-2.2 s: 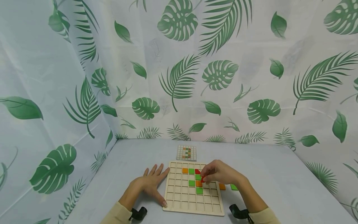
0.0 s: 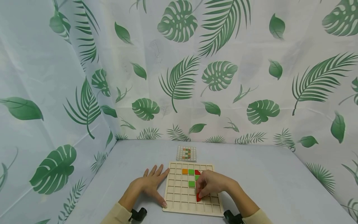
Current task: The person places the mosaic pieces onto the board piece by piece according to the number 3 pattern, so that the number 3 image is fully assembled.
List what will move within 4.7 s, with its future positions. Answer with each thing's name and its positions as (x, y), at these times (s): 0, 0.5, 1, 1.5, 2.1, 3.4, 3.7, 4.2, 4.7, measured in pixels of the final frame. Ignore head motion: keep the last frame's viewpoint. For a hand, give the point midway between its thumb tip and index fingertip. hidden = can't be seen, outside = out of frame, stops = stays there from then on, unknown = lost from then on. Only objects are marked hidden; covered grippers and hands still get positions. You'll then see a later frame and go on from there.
right hand: (205, 195) (204, 196) (205, 197) (204, 197) (204, 198) (221, 168) (225, 170) (228, 174) (232, 179)

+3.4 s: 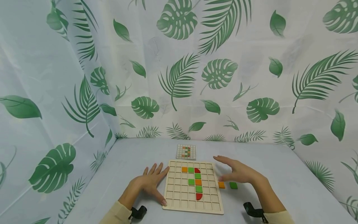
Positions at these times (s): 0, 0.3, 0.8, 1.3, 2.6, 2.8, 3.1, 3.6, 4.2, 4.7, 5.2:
green square mosaic tile: (234, 185) (234, 185) (234, 185) (234, 185) (232, 185) (232, 185) (232, 185) (231, 180) (226, 171) (221, 168) (206, 168)
right hand: (221, 167) (225, 168) (228, 173) (231, 177) (237, 186) (237, 186) (238, 185) (235, 182) (230, 171) (225, 166) (212, 166)

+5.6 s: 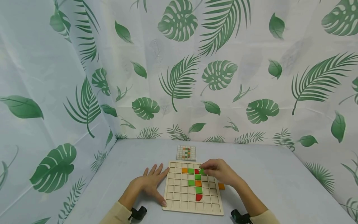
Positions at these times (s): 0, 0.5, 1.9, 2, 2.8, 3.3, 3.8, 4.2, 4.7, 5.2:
green square mosaic tile: (201, 172) (197, 175) (192, 187) (192, 188) (192, 193) (192, 195) (192, 196) stops
right hand: (207, 169) (202, 172) (197, 185) (197, 186) (196, 190) (197, 192) (197, 194) stops

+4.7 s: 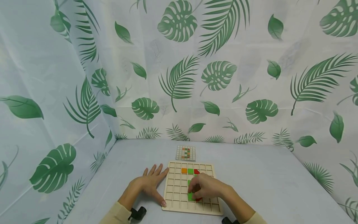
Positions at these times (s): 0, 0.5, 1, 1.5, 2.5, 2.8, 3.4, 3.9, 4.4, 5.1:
orange square mosaic tile: hidden hidden hidden (221, 186) (221, 186) (221, 186) (220, 185) (219, 181) (216, 175) (204, 170)
right hand: (197, 196) (196, 197) (196, 195) (209, 171) (219, 178) (222, 181) (226, 186) (224, 181) (219, 173) (207, 168)

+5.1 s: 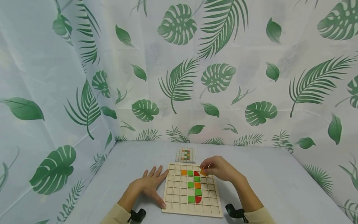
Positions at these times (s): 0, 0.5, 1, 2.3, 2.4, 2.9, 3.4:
orange square mosaic tile: (204, 172) (190, 169) (188, 178) (184, 193) (184, 193) (184, 196) (184, 197)
right hand: (207, 170) (194, 168) (191, 176) (188, 191) (188, 191) (187, 192) (187, 194)

